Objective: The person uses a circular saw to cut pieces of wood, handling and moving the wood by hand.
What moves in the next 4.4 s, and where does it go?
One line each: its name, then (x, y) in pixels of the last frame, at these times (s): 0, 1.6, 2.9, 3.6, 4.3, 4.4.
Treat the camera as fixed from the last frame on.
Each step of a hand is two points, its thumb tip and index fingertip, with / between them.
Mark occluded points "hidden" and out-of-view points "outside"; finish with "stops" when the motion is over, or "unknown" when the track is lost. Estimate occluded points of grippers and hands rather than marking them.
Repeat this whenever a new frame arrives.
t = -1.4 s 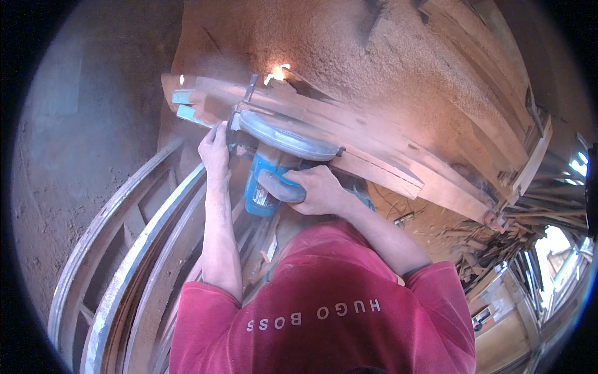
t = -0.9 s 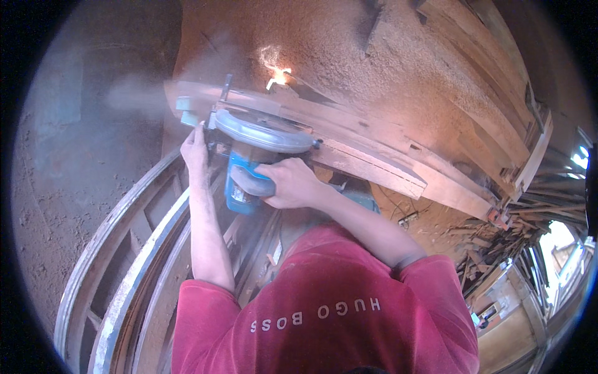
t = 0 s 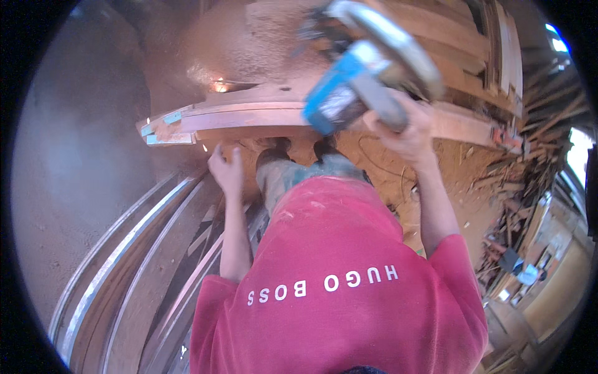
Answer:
blue circular saw: (366, 70) (421, 191) (420, 190) (443, 204) (391, 131) (388, 134)
thick wooden plank: (266, 116) (318, 105) (317, 109) (265, 113) stops
left hand: (235, 149)/(218, 143) (321, 125)/(325, 102) (310, 124)/(317, 98) (248, 127)/(257, 101) (341, 123)/(327, 130) (345, 120)/(331, 126)
right hand: (375, 118)/(382, 89) (417, 197)/(421, 195) (417, 196)/(419, 192) (446, 211)/(449, 206) (415, 156)/(409, 140) (413, 156)/(405, 142)

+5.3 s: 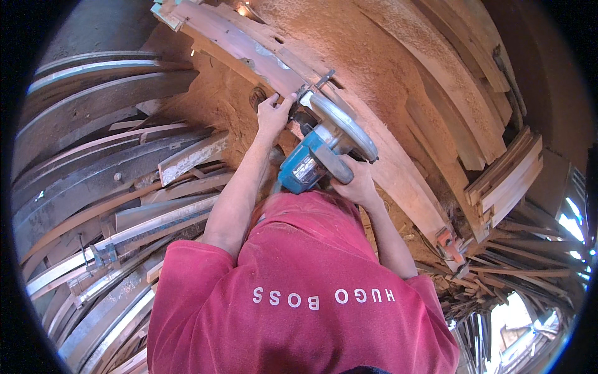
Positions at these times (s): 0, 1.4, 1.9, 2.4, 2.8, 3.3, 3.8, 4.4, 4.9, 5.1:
blue circular saw: (327, 138) (311, 126) (297, 117) (287, 110) (278, 102) (268, 95) (258, 86) (247, 78) (238, 70) (233, 67)
left hand: (294, 96)/(288, 98) (277, 85)/(274, 95) (267, 77)/(263, 87) (258, 72)/(247, 75) (248, 64)/(251, 74) (240, 59)/(243, 68) (232, 51)/(234, 58) (222, 46)/(224, 52) (215, 40)/(216, 47) (211, 39)/(213, 45)
right hand: (333, 181)/(333, 162) (315, 168)/(315, 152) (300, 161)/(299, 144) (288, 152)/(287, 135) (282, 145)/(280, 128) (272, 135)/(270, 118) (257, 126)/(256, 109) (242, 116)/(243, 101) (233, 105)/(233, 92) (229, 103)/(228, 88)

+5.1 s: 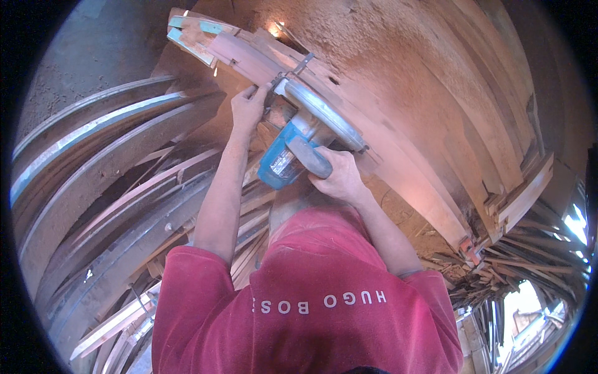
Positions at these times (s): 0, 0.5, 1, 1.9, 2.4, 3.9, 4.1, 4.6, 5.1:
blue circular saw: (306, 126) (294, 117) (282, 108) (259, 92) (251, 88) (214, 69) (195, 54) (168, 34) (434, 252)
thick wooden plank: (268, 72) (268, 72) (268, 72) (268, 72) (268, 72) (268, 72) (268, 72) (268, 72) (292, 80)
left hand: (268, 85)/(266, 88) (258, 78)/(258, 82) (244, 70)/(247, 75) (227, 58)/(231, 65) (220, 57)/(220, 60) (185, 41)/(191, 44) (164, 33)/(172, 38) (83, 58)/(99, 47) (295, 75)/(273, 76)
right hand: (314, 173)/(311, 157) (300, 166)/(298, 147) (286, 157)/(284, 136) (263, 139)/(262, 121) (247, 134)/(251, 119) (197, 99)/(203, 86) (175, 84)/(181, 73) (164, 95)/(165, 65) (413, 264)/(424, 260)

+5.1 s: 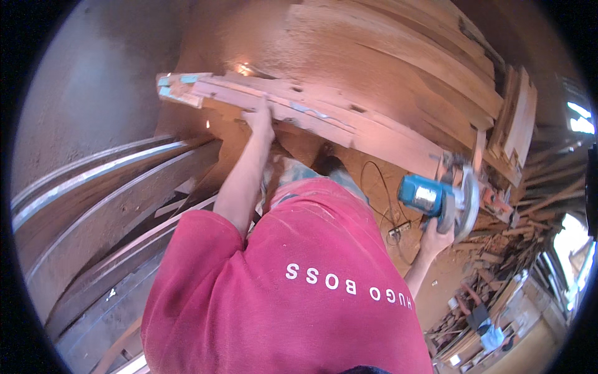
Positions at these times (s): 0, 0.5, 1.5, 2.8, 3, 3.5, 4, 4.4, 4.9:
blue circular saw: (448, 198) (401, 245) (410, 238) (379, 155) (377, 156) (376, 156) (374, 154) (366, 151) (352, 146)
thick wooden plank: (276, 108) (270, 115) (294, 111) (269, 105) stops
left hand: (270, 95)/(256, 104) (260, 101)/(249, 101) (300, 117)/(318, 101) (341, 130)/(335, 142) (340, 130)/(335, 141) (339, 132)/(336, 140) (335, 130)/(332, 140) (328, 127)/(322, 136) (313, 122)/(310, 133)
right hand: (433, 219)/(443, 212) (403, 249)/(406, 248) (409, 245)/(416, 242) (397, 185)/(394, 169) (396, 186)/(392, 171) (396, 188)/(391, 174) (394, 186)/(389, 174) (386, 183)/(380, 171) (372, 178)/(366, 166)

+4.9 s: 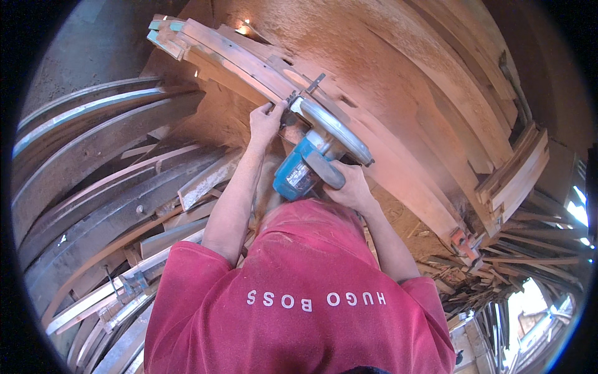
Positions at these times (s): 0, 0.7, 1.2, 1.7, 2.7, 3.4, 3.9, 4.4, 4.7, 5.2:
blue circular saw: (319, 142) (302, 129) (291, 121) (280, 112) (256, 95) (238, 82) (225, 76) (212, 68) (206, 65) (199, 60)
left hand: (285, 103)/(280, 113) (268, 91)/(267, 100) (258, 83)/(259, 92) (249, 76)/(250, 88) (225, 62)/(227, 73) (209, 53)/(212, 62) (199, 48)/(203, 56) (188, 41)/(192, 44) (184, 39)/(189, 42) (176, 36)/(181, 39)
right hand: (328, 185)/(326, 170) (309, 173)/(308, 157) (295, 168)/(296, 149) (282, 160)/(283, 140) (250, 133)/(252, 119) (230, 120)/(233, 103) (215, 109)/(218, 93) (200, 100)/(203, 83) (191, 95)/(196, 78) (178, 84)/(184, 69)

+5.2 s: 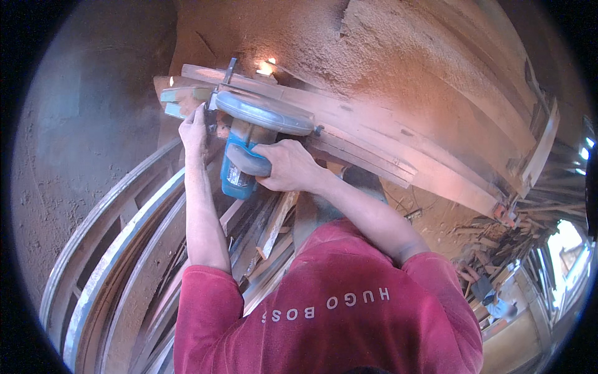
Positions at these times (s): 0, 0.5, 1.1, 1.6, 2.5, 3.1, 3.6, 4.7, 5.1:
blue circular saw: (252, 132) (215, 115) (259, 129) (479, 208) (455, 183) (454, 192) stops
left hand: (203, 106)/(208, 106) (167, 96)/(176, 103) (155, 170)/(167, 160) (279, 190)/(282, 194) (335, 249)/(325, 244) (347, 235)/(337, 233) (346, 233)/(338, 228) (342, 237)/(345, 225) (344, 235)/(347, 223)
right hand: (259, 178)/(256, 158) (218, 159)/(218, 146) (283, 202)/(278, 170) (464, 234)/(476, 224) (459, 199)/(462, 185) (465, 191)/(474, 182) (459, 216)/(468, 217) (378, 195)/(376, 192) (380, 188)/(374, 186)

